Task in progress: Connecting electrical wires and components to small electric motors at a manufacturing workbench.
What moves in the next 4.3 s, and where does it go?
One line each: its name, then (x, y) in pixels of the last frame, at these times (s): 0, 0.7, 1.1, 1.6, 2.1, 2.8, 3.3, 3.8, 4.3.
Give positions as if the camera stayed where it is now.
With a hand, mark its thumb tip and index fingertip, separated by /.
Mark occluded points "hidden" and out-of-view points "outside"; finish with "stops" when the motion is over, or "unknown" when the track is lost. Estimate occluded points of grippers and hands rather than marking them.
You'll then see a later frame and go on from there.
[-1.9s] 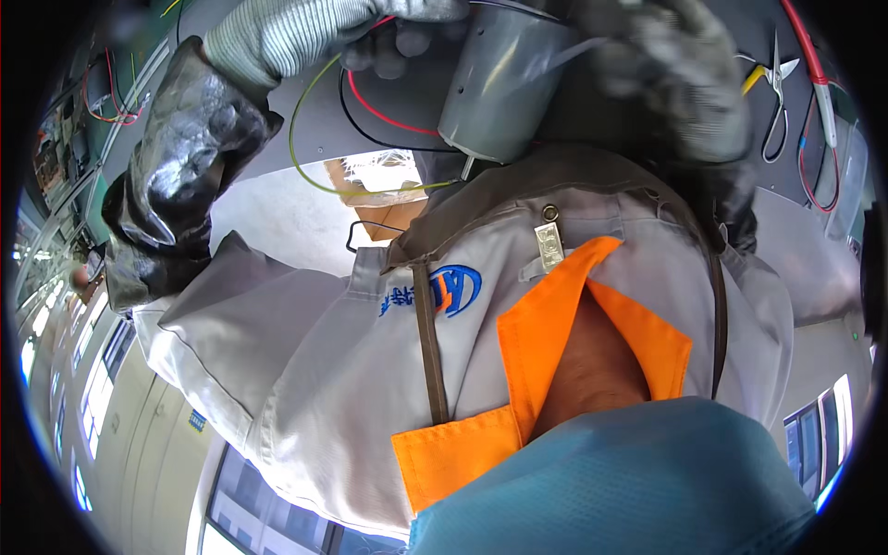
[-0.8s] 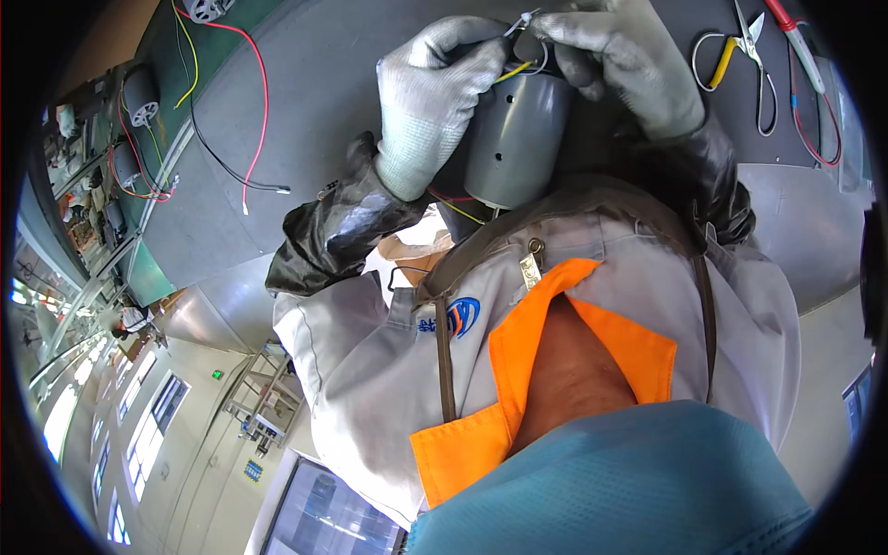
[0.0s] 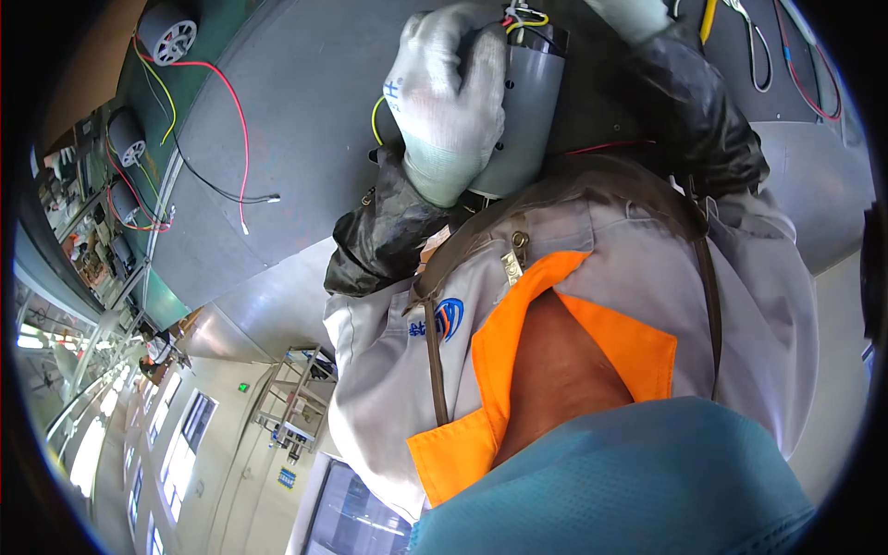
gray cylindrical motor with wires: (524, 111) (526, 130) (522, 105) stops
scissors with yellow handle: (735, 21) (735, 21) (728, 29) (741, 73) (696, 25) (690, 12) stops
blue test lead with clip: hidden hidden hidden hidden hidden hidden hidden (587, 12) (562, 10)
white zip tie: (520, 7) (550, 15) outside (568, 7) (439, 77) (380, 121) stops
left hand: (472, 33)/(466, 7) (535, 65)/(541, 42) (584, 26)/outside outside outside outside (402, 182)/(421, 174) outside outside
right hand: outside outside (724, 40)/(753, 25) (731, 104)/(710, 47) (673, 45)/outside (412, 5)/outside unknown

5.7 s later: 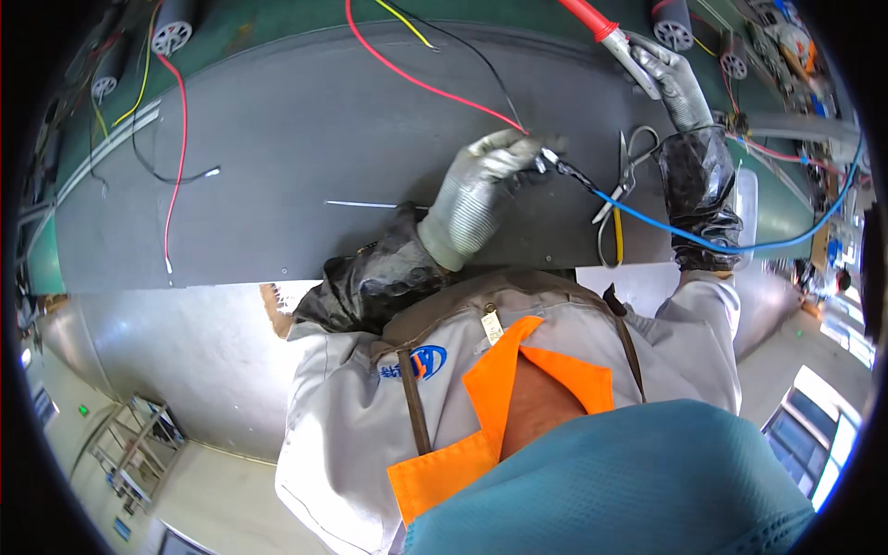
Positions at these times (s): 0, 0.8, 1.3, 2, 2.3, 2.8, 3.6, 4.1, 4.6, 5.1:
gray cylindrical motor with wires: (672, 22) (672, 22) (672, 22) hidden hidden hidden (585, 59) (481, 153) (466, 160) (475, 187)
scissors with yellow handle: (623, 187) (623, 187) (623, 187) (623, 187) (644, 208) (656, 189) (670, 195) stops
red and white test probe: (608, 33) (672, 88) (702, 160) stops
blue test lead with clip: (572, 172) (562, 163) (577, 211) hidden hidden hidden hidden hidden hidden hidden
white zip tie: (361, 204) (361, 204) (366, 238) (375, 281) hidden hidden hidden hidden hidden hidden
left hand: (521, 136)/(535, 137) (517, 139)/(531, 128) (455, 95)/(460, 104) (333, 298)/(350, 281) (484, 231)/(499, 216) (623, 258)/(646, 234) (547, 29)/outside (347, 115)/(388, 78) (467, 89)/(431, 107) (455, 117)/(427, 115)
right hand: (632, 52)/(621, 41) (698, 131)/(705, 110) (619, 257)/(591, 217) (608, 216)/(600, 141) (645, 159)/(672, 121) (667, 192)/(686, 181) (569, 96)/(607, 63) (559, 140)/(540, 94) (395, 329)/(368, 314) (761, 171)/(762, 166)

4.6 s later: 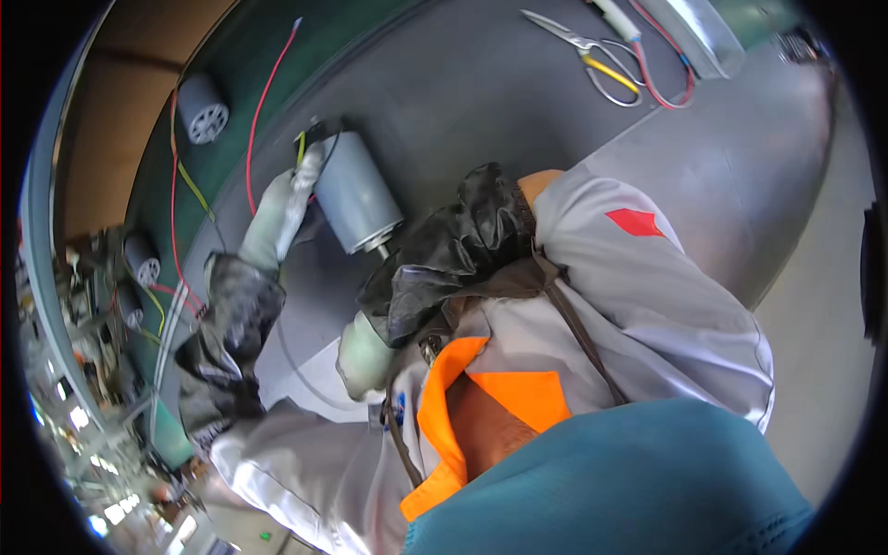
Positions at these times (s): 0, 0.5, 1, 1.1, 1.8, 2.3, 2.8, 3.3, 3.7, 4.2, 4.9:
gray cylindrical motor with wires: (354, 190) (384, 198) (395, 202) (388, 213) (379, 225) (383, 223) (390, 207) (396, 205) (401, 201) (411, 193) (429, 184)
white zip tie: hidden hidden (488, 117) (416, 178) (382, 187) (362, 194) (369, 133) (390, 131) (412, 123) (400, 95) (433, 85)
left hand: (315, 150)/(326, 168) (335, 166)/(331, 173) (341, 176)/(348, 196) (332, 172)/(343, 211) (306, 183)/(325, 183) (340, 197)/(354, 206) (367, 164)/(366, 154) (380, 141)/(380, 127) (377, 155)/(362, 139) (400, 145)/(389, 139) (406, 156)/(399, 133)
right hand: (377, 337)/(361, 335) outside (517, 44)/(490, 39) (419, 139)/(402, 139) (409, 194)/(372, 198) (418, 193)/(375, 196) (381, 121)/(367, 98) (383, 134)/(368, 139) (423, 98)/(420, 97) (402, 71)/(395, 78) (470, 38)/(466, 30)

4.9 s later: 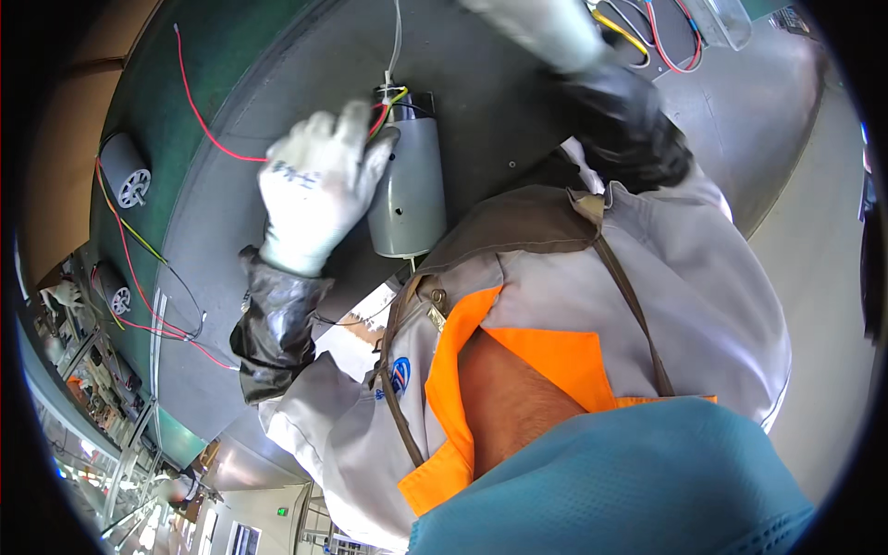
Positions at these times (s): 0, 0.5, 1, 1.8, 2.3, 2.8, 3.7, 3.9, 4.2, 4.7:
gray cylindrical motor with wires: (407, 178) (116, 119) stops
scissors with yellow handle: (622, 25) (589, 60) (472, 122) (478, 68) stops
blue test lead with clip: hidden hidden hidden hidden hidden (374, 141) (368, 107) (373, 113) (382, 101) (370, 109)
white zip tie: (395, 42) (397, 57) (398, 72) hidden hidden hidden hidden hidden hidden hidden
left hand: (369, 137)/(356, 110) (315, 79)/(333, 37) (300, 75)/(322, 40) (188, 56)/(182, 60) (320, 283)/(335, 267) (280, 178)/(319, 151) (304, 136)/(319, 115) (305, 142)/(322, 122) (317, 127)/(343, 108) (300, 131)/(332, 102)
right hand: outside (622, 93)/(613, 42) (502, 118)/(470, 56) (265, 47)/(249, 34) outside (395, 148)/(354, 106) outside outside outside outside

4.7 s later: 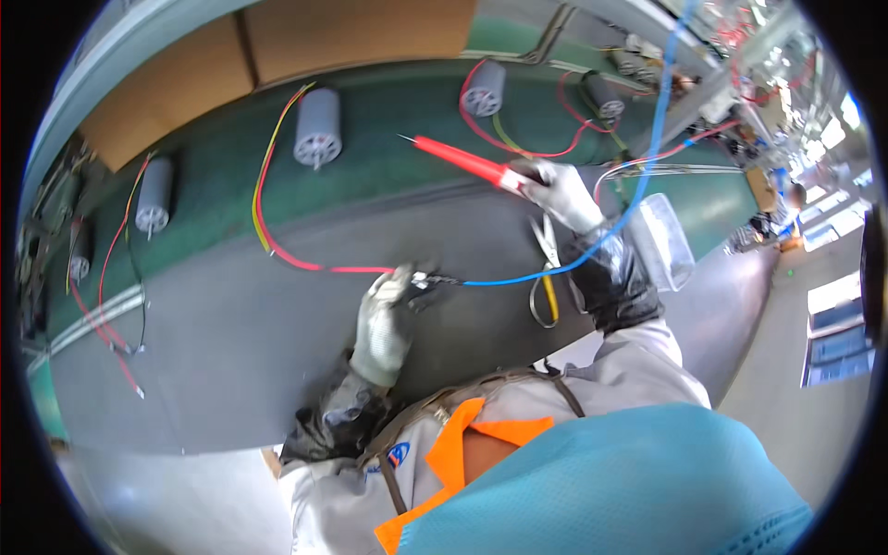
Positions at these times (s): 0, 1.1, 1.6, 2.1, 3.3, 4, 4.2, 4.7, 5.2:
gray cylindrical motor with wires: (483, 87) (476, 125) (458, 207) (428, 296) (439, 347) (442, 344) (442, 345) (432, 362) (435, 346)
red and white test probe: (486, 169) (593, 219) stops
white zip tie: hidden hidden hidden hidden hidden hidden hidden (416, 317) (453, 295)
left hand: (399, 265)/(422, 262) (338, 226)/(327, 197) (418, 190)/(423, 184) (383, 291)/(393, 298) (421, 296)/(415, 292) (427, 298)/(412, 293) (428, 299)/(396, 308) (410, 289)/(409, 325) (422, 291)/(423, 282)
right hand: (521, 187)/(516, 168) (483, 100)/(500, 88) (479, 244)/(474, 191) (451, 256)/(433, 205) (658, 221)/(652, 213) (668, 198)/(669, 193) (629, 215)/(619, 207) (458, 345)/(430, 339) (463, 272)/(451, 246)

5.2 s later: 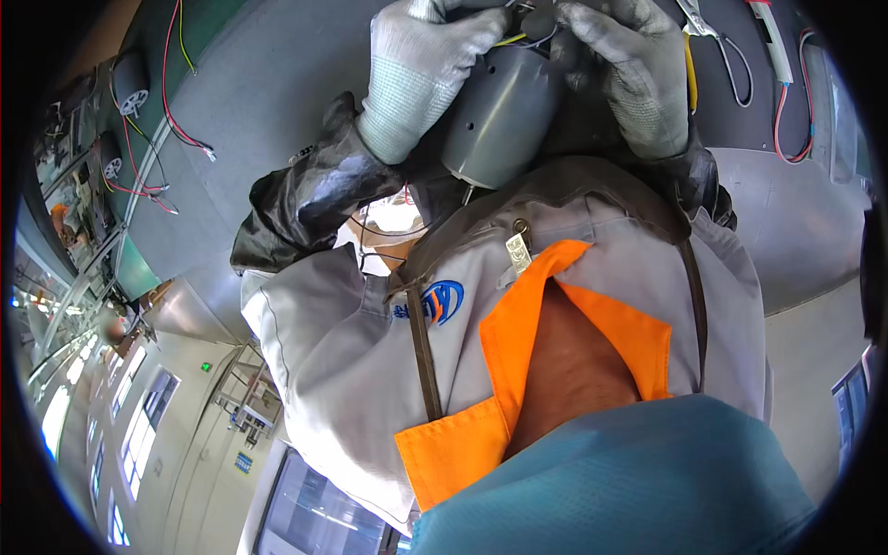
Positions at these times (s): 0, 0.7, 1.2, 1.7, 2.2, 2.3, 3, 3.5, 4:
gray cylindrical motor with wires: (502, 114) (546, 126) (560, 113) (550, 123) (566, 114) (566, 114) (566, 114) (571, 105) hidden
scissors with yellow handle: (705, 39) (705, 39) (705, 39) (705, 39) (702, 65) (711, 83) (692, 102) (733, 72) (733, 72)
white zip tie: (545, 35) (588, 30) (574, 20) (637, 73) (648, 27) stops
left hand: (494, 24)/(497, 10) (555, 27)/(563, 4) (570, 40)/(572, 21) (588, 63)/(594, 54) (644, 39)/(654, 19) (663, 36)/(663, 17) outside (565, 158)/(558, 55) outside
right hand: (564, 2)/outside (612, 21)/outside outside (678, 42)/(654, 44) (716, 72)/(739, 44) (710, 117)/(731, 83) (672, 136)/(684, 68) (650, 116)/(647, 103) outside

